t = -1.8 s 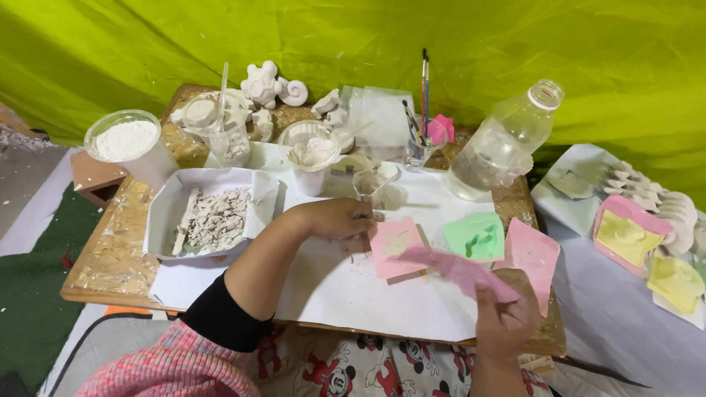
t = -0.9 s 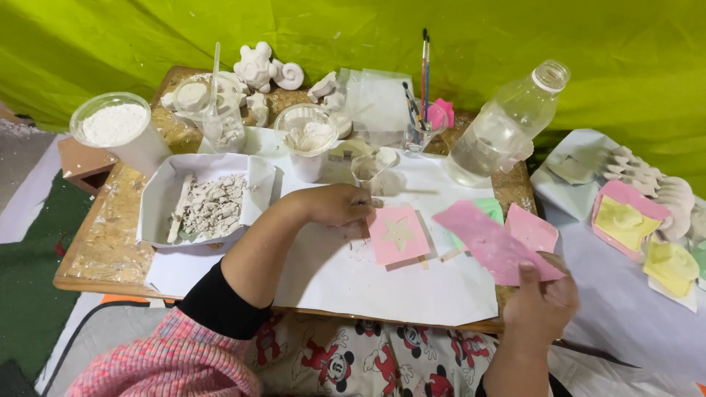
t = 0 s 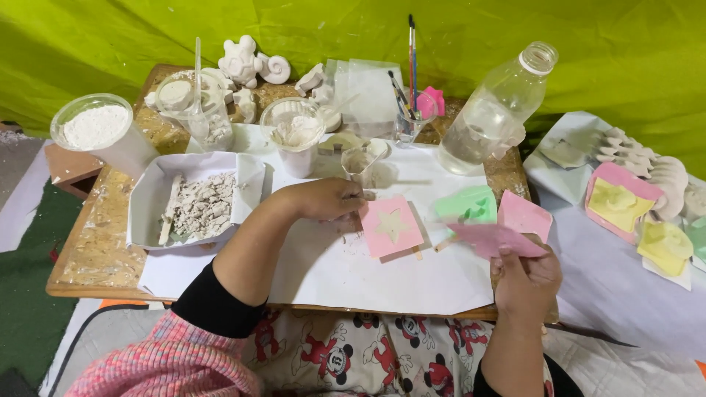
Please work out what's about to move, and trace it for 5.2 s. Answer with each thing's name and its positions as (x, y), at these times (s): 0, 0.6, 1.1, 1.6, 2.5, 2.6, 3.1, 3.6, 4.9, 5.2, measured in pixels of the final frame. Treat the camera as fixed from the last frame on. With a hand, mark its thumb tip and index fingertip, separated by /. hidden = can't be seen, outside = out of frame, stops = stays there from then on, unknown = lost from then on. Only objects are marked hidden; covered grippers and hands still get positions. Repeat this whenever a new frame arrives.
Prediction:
flexible pink sheet: (494, 239) (430, 266) (441, 276) (459, 220) (453, 282) (461, 252) (446, 262) (443, 282) (470, 226) (452, 253)
right hand: (505, 250)/(513, 257) (458, 279)/(469, 277) (473, 267)/(475, 263) (485, 258)/(499, 247) (491, 279)/(500, 265) (500, 269)/(511, 259) (471, 293)/(487, 288) (473, 277)/(488, 278) (493, 256)/(511, 246) (479, 261)/(485, 253)

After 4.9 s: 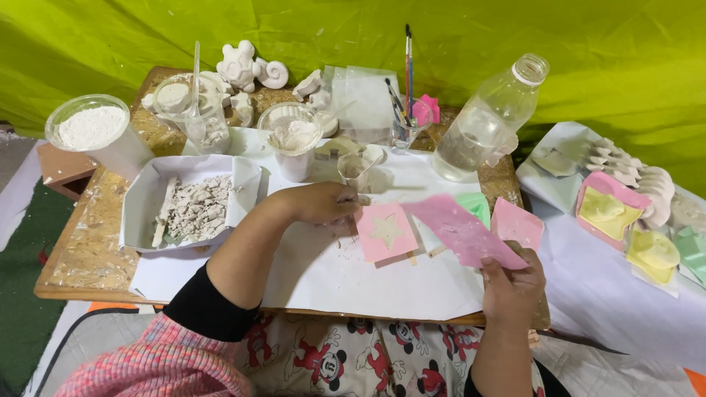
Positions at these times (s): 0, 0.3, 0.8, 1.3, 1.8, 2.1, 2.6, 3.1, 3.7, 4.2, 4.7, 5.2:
flexible pink sheet: (466, 233) (447, 258) (454, 234) (435, 277) (434, 272) (442, 280) (439, 270) (456, 240) (452, 254) (437, 266) (446, 277) (454, 239)
right hand: (488, 262)/(506, 253) (474, 267)/(481, 259) (473, 275)/(490, 266) (458, 288)/(473, 287) (462, 281)/(474, 280) (463, 288)/(481, 288) (464, 280)/(475, 275) (486, 279)/(503, 272) (478, 270)/(492, 261) (475, 291)/(491, 291) (470, 282)/(484, 281) (483, 266)/(499, 265)

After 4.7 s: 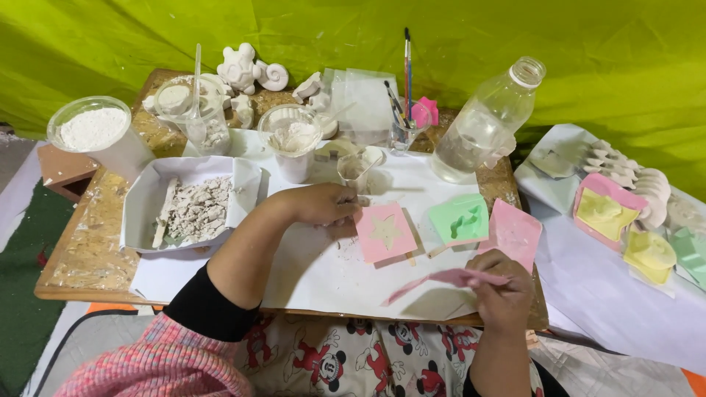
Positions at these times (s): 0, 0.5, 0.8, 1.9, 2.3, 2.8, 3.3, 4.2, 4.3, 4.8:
flexible pink sheet: (445, 278) (452, 240) (455, 243) (448, 255) (452, 241) (448, 247) (445, 282) (489, 245) (474, 228) (464, 246)
right hand: (469, 283)/(482, 282) (481, 267)/(498, 266) (479, 270)/(495, 266) (475, 269)/(483, 265) (482, 266)/(500, 260) (477, 279)/(493, 277) (473, 286)/(486, 282) (511, 269)/(528, 271) (494, 279)/(512, 273) (494, 266)/(512, 263)

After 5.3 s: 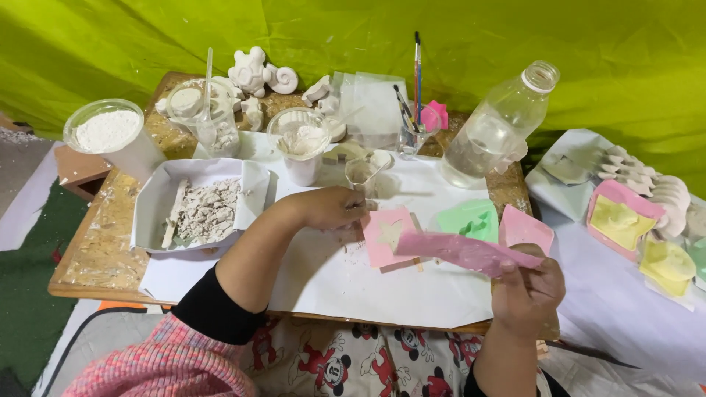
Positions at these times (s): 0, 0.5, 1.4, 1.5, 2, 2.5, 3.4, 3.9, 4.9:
flexible pink sheet: (467, 253) (468, 237) (458, 214) (461, 215) (456, 235) (450, 214) (443, 211) (455, 223) (433, 195)
right hand: (505, 265)/(516, 263) (511, 275)/(524, 275) (514, 203)/(509, 181) (498, 198)/(498, 184) (476, 205)/(473, 198) (481, 197)/(474, 185) (477, 192)/(475, 184) (475, 195)/(473, 189) (474, 184)/(473, 180)

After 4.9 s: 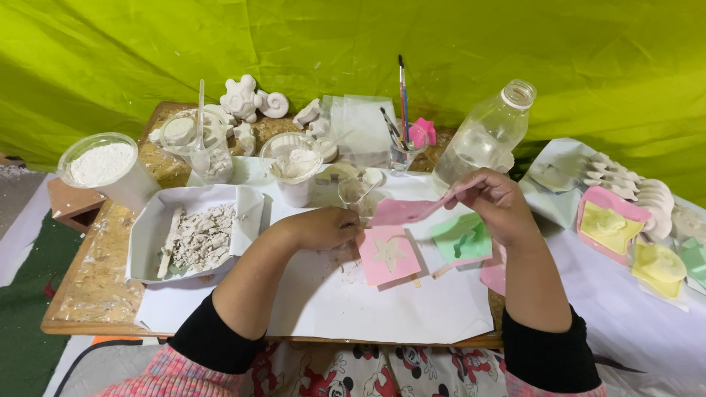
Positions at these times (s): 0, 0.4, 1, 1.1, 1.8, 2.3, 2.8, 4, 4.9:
flexible pink sheet: (421, 208) (428, 223) (418, 209) (418, 204) (421, 211) (443, 228) (428, 226) (427, 213) (450, 237)

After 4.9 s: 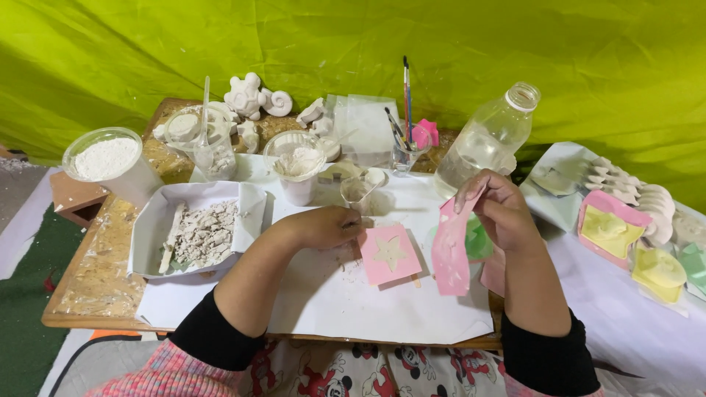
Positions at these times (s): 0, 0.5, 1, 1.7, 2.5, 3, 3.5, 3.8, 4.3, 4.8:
flexible pink sheet: (452, 239) (428, 215) (453, 240) (457, 241) (441, 236) (436, 226) (453, 241) (453, 232) (437, 231) (423, 207)

